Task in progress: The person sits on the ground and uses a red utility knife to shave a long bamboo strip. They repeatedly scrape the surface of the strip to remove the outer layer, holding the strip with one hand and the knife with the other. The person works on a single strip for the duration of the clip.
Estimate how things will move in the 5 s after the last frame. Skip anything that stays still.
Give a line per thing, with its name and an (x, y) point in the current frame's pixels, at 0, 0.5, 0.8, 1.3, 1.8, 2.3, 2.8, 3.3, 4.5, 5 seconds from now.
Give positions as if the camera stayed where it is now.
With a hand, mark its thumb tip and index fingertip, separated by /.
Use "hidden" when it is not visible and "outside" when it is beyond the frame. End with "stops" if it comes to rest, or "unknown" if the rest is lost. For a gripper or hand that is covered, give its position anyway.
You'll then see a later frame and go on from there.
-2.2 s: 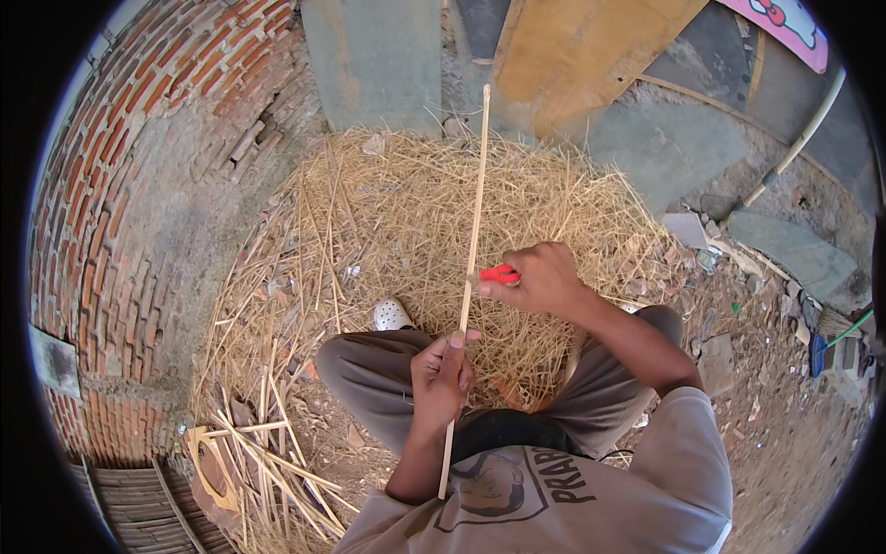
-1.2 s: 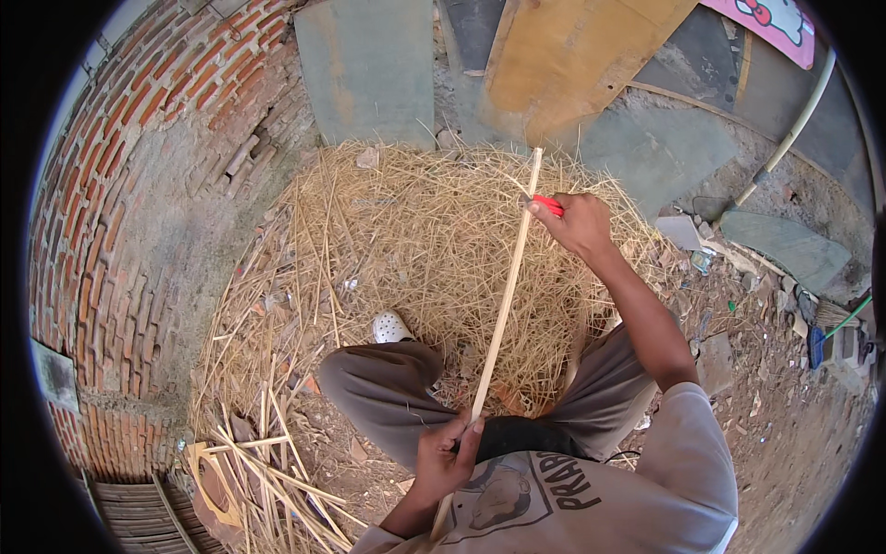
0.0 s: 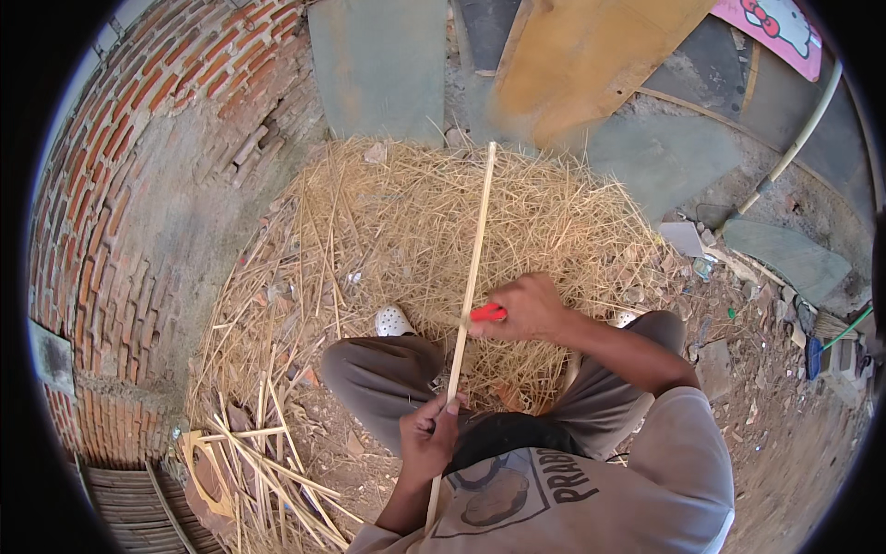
long bamboo strip: (461, 337) (451, 288) (466, 300) (481, 316) (477, 337) (493, 368) (459, 320) (476, 320) (489, 358) (441, 359)
red utility knife: (489, 314) (493, 296) (492, 320) (510, 273) (513, 275) (644, 169) (488, 317) (510, 272) (556, 205) (538, 224)
left hand: (455, 407)/(465, 398) (455, 373)/(468, 361) (461, 355)/(473, 346) (469, 372)/(483, 363) (464, 411)/(473, 394) (453, 445)/(460, 434) (455, 381)/(458, 365) (470, 383)/(476, 368) (467, 442)/(475, 429) (432, 430)/(438, 419)
right hand: (476, 319)/(512, 303) (480, 308)/(515, 296) (476, 334)/(509, 311) (484, 302)/(522, 286) (496, 283)/(532, 274) (612, 153)/(622, 181) (471, 333)/(507, 312) (486, 294)/(520, 284) (534, 208)/(565, 213) (522, 224)/(546, 241)

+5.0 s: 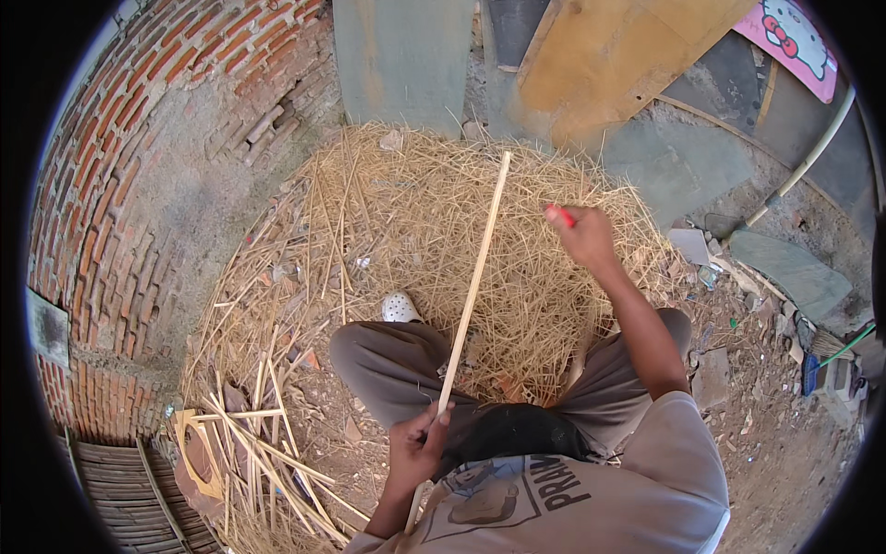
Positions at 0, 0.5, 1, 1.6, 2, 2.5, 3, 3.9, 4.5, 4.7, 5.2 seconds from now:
long bamboo strip: (458, 342) (485, 297) (484, 295) (477, 303) (482, 303) (476, 300) (490, 302) (483, 306) (479, 314) (481, 316) (486, 324)
red utility knife: (562, 216) (518, 273) (516, 269) (505, 284) (518, 263) (519, 282) (518, 270) (505, 303) (513, 266) (511, 275) (521, 261)
left hand: (444, 415)/(451, 404) (478, 361)/(482, 344) (480, 361)/(484, 347) (473, 364)/(472, 360) (478, 363)/(476, 363) (471, 369)/(474, 368) (484, 372)/(482, 370) (474, 378)/(476, 375) (471, 381)/(476, 371) (473, 384)/(476, 375) (475, 397)/(475, 394)
right hand: (548, 214)/(567, 233) (492, 304)/(530, 289) (501, 272)/(539, 264) (487, 304)/(526, 286) (497, 280)/(534, 267) (492, 294)/(522, 299) (498, 290)/(538, 273) (487, 319)/(523, 300) (494, 286)/(531, 275) (492, 296)/(530, 286) (503, 275)/(538, 266)

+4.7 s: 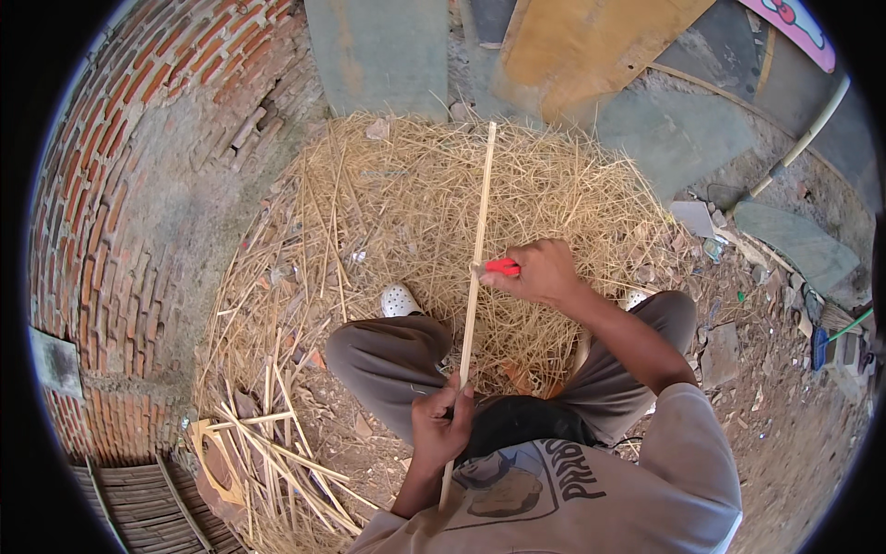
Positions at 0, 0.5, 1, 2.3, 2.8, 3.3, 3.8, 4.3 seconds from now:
long bamboo strip: (471, 316) (477, 324) (480, 338) (491, 345) (468, 340) (468, 315) (491, 346) (481, 340)
red utility knife: (501, 267) (511, 252) (527, 234) (530, 212) (511, 246) (507, 257) (542, 205) (523, 226)
left hand: (467, 387)/(471, 377) (470, 400)/(471, 397) (466, 418)/(468, 413) (471, 420)/(468, 423) (457, 406)/(466, 394) (461, 384)/(473, 371) (470, 426)/(477, 406) (468, 416)/(473, 397)
right hand: (482, 292)/(522, 277) (492, 268)/(531, 255) (502, 251)/(541, 254) (509, 222)/(545, 235) (485, 274)/(523, 270) (484, 283)/(524, 267) (512, 220)/(550, 235) (494, 249)/(532, 248)

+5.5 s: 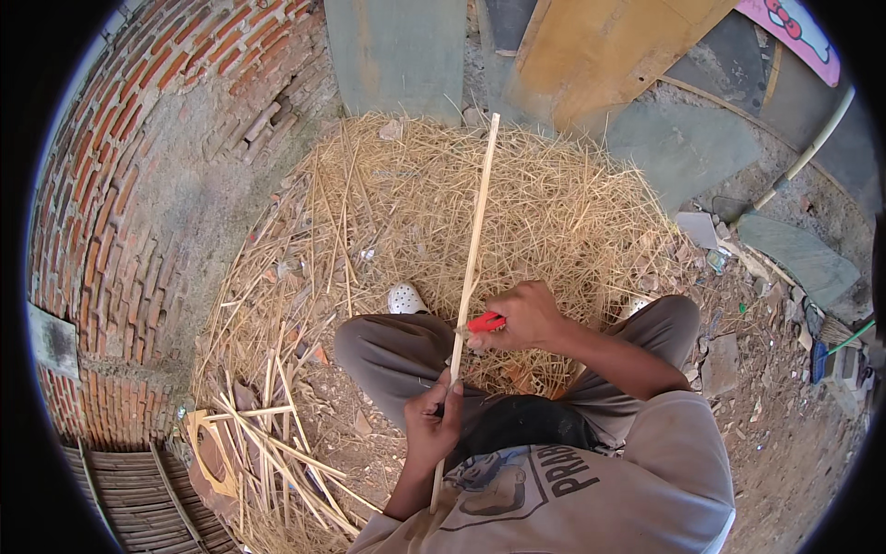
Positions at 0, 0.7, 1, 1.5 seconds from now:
long bamboo strip: (464, 312) (474, 308) (490, 322) (505, 319)
red utility knife: (486, 323) (494, 303) (535, 219) (548, 219)
left hand: (457, 389)/(459, 373) (462, 390)/(463, 395) (469, 394)/(467, 404) (483, 406)/(480, 414)
right hand: (471, 335)/(504, 315) (477, 319)/(519, 297) (503, 244)/(543, 244) (524, 237)/(560, 239)

